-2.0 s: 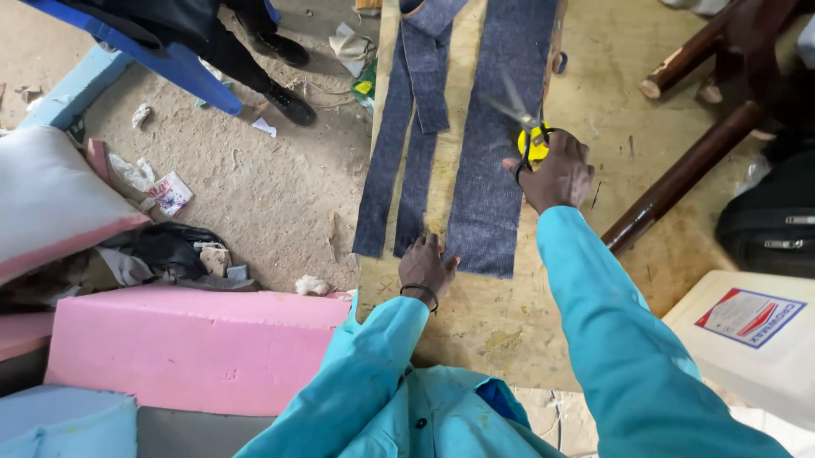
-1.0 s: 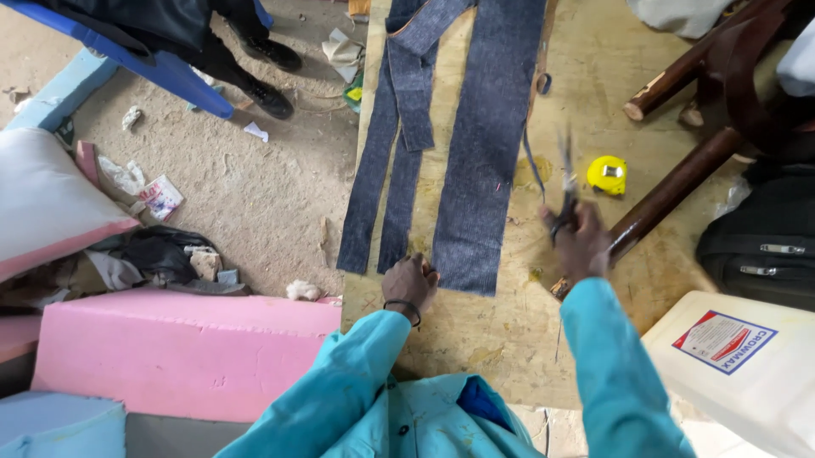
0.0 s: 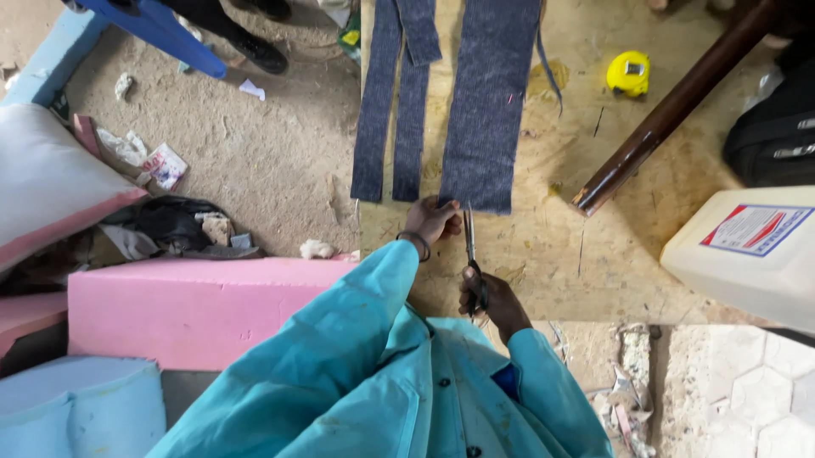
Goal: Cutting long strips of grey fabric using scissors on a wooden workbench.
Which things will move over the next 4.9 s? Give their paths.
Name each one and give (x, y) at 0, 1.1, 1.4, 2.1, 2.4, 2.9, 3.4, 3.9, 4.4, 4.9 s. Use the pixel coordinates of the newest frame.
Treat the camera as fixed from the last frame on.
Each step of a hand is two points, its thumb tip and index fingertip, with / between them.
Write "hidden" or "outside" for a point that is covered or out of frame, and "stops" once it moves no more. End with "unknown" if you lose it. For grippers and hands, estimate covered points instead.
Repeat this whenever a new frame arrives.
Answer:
black-handled scissors: (471, 261) (467, 239) (466, 243) (465, 241) (463, 242) (466, 241) (464, 242) (463, 244) stops
left hand: (460, 204)/(457, 209) (469, 203)/(449, 207) (467, 205)/(454, 212) (464, 206)/(456, 212) (460, 206)/(460, 214) (460, 207)/(464, 213) (465, 207)/(463, 213) (445, 204)/(446, 207) (434, 202)/(427, 217) (459, 201)/(445, 205)
right hand: (462, 267)/(459, 292) (456, 243)/(452, 272) (455, 242)/(450, 273) (455, 243)/(451, 272) (452, 244)/(449, 275) (455, 242)/(451, 272) (455, 244)/(451, 274) (454, 247)/(451, 277) stops

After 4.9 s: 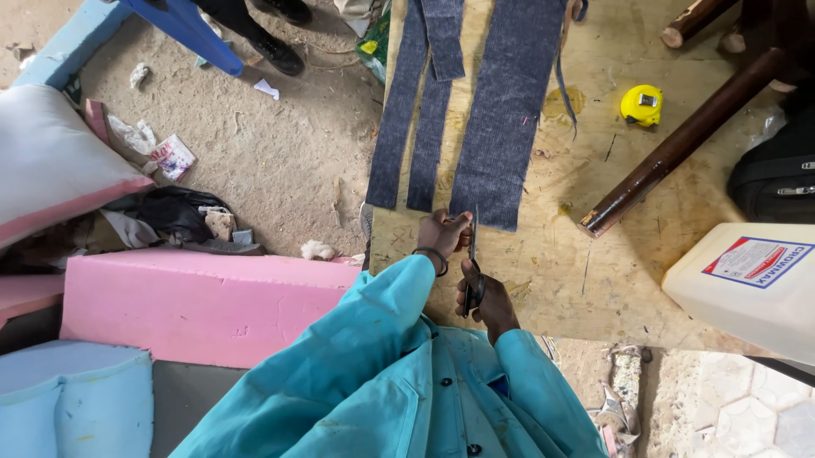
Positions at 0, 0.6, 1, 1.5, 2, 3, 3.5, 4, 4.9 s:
black-handled scissors: (471, 260) (472, 255) (472, 256) (463, 260) (452, 254) (453, 249) (456, 228) (464, 214) (453, 211)
left hand: (470, 213)/(455, 216) (465, 217)/(463, 219) (466, 217)/(463, 219) (451, 211)/(451, 216) (448, 215)/(450, 222) (442, 215)/(444, 222) (443, 213)/(441, 221) (440, 211)/(438, 220) (454, 171)/(450, 178)
right hand: (464, 258)/(457, 290) (466, 255)/(458, 286) (465, 257)/(458, 286) (457, 262)/(451, 293) (443, 257)/(437, 286) (437, 254)/(438, 277) (452, 225)/(440, 256) (462, 214)/(444, 247) (442, 214)/(439, 239)

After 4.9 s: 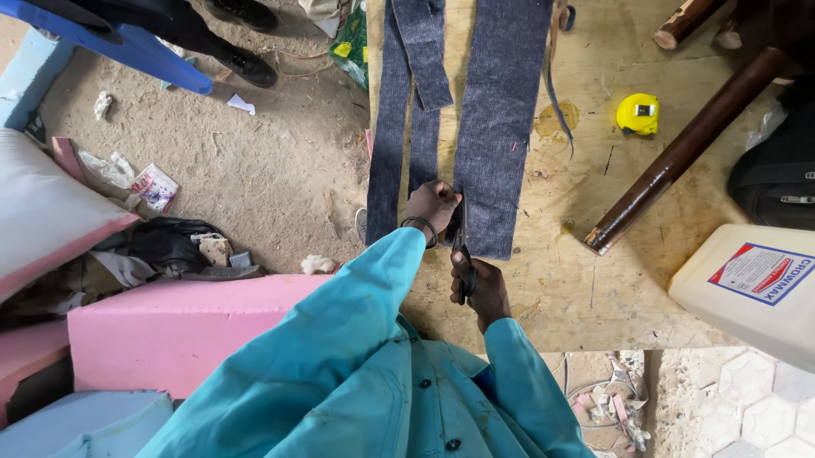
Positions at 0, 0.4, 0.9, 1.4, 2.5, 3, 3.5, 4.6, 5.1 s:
black-handled scissors: (462, 247) (465, 233) (467, 230) (468, 213) (476, 170) (476, 152) (476, 155) (481, 135) (484, 119)
wide grey denim strip: (500, 102) (499, 101) (498, 105) (498, 103) (500, 96) (503, 97) (503, 94) (510, 87) (513, 80)
thin grey denim offcut: (453, 221) (451, 220) (453, 211) (455, 192) (460, 176) (457, 178) (461, 154) (468, 129) (472, 120)
left hand: (456, 196)/(452, 203) (456, 199)/(453, 205) (451, 200)/(449, 204) (451, 200)/(448, 204) (450, 202)/(448, 205) (442, 200)/(440, 204) (475, 132)/(461, 144) (468, 128)/(456, 139) (465, 125)/(456, 136)
right hand: (451, 253)/(451, 275) (462, 235)/(450, 265) (453, 239)/(455, 261) (453, 218)/(457, 245) (469, 171)/(463, 205) (475, 151)/(460, 189) (463, 157)/(462, 188) (468, 137)/(468, 170) (472, 121)/(473, 155)

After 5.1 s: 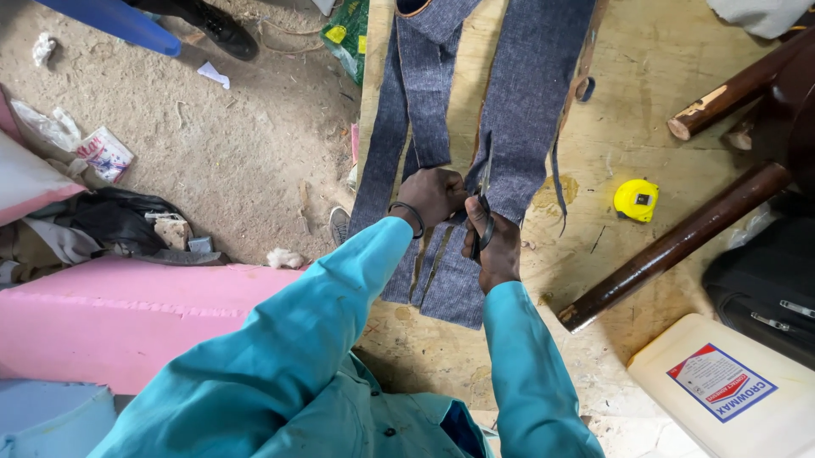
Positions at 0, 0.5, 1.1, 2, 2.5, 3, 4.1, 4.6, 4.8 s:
black-handled scissors: (483, 196) (483, 196) (488, 186) (490, 161) (494, 143) (505, 113) (505, 99) (517, 69) (519, 75)
wide grey denim strip: (520, 155) (522, 154) (520, 155) (522, 139) (526, 125) (535, 108) (545, 77) (554, 65) (559, 49)
thin grey denim offcut: (469, 187) (473, 177) (475, 173) (473, 158) (470, 156) (471, 152) (475, 142) (476, 138) (479, 133)
left hand: (461, 190)/(450, 203) (484, 145)/(478, 154) (480, 154)/(471, 163) (473, 147)/(467, 161) (471, 146)/(468, 160) (468, 147)/(468, 164) (466, 150)/(462, 166) stops
right hand: (469, 197)/(465, 228) (472, 203)/(463, 227) (479, 188)/(471, 218) (485, 163)/(472, 194) (483, 141)/(476, 175) (500, 109)/(482, 152) (493, 95)/(485, 134) (513, 66)/(493, 115) (506, 72)/(501, 112)

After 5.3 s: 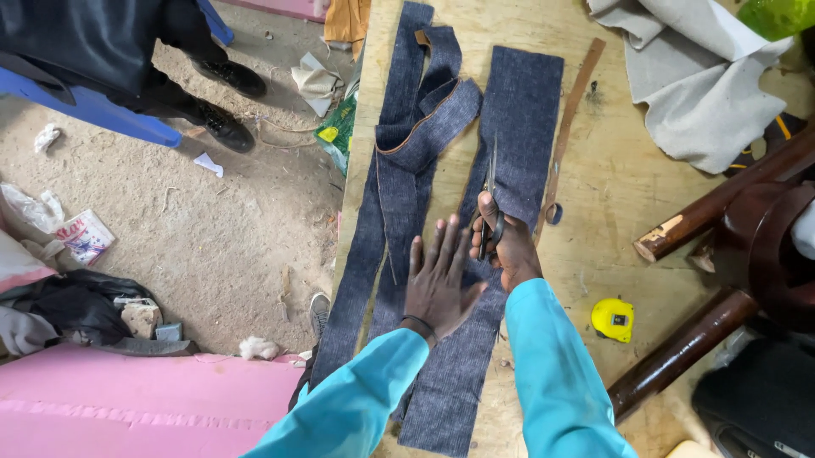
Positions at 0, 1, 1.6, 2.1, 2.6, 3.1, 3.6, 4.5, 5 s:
black-handled scissors: (490, 196) (497, 150) (494, 154) (499, 126) (498, 125) (507, 107) (517, 81) (518, 90) (519, 72)
wide grey denim strip: (516, 207) (490, 209) stops
right hand: (484, 192)/(472, 230) (496, 149)/(478, 190) (482, 153)/(479, 186) (493, 126)/(483, 166) (487, 126)/(481, 160) (499, 101)/(491, 138) (511, 75)/(496, 121) (510, 78)/(506, 116) (504, 67)/(504, 98)

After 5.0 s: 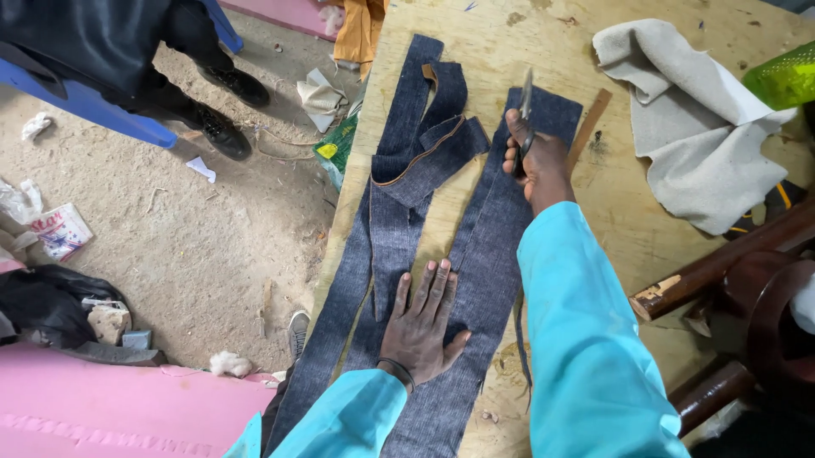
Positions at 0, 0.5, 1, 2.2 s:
black-handled scissors: (523, 117) outside outside outside
thin grey denim offcut: (457, 251) (457, 251) (436, 270) (212, 439)
left hand: (472, 330)/(454, 273) (457, 324)/(451, 282) (432, 314)/(434, 306) outside
right hand: (508, 111)/(507, 141) (481, 431)/(468, 439) outside outside

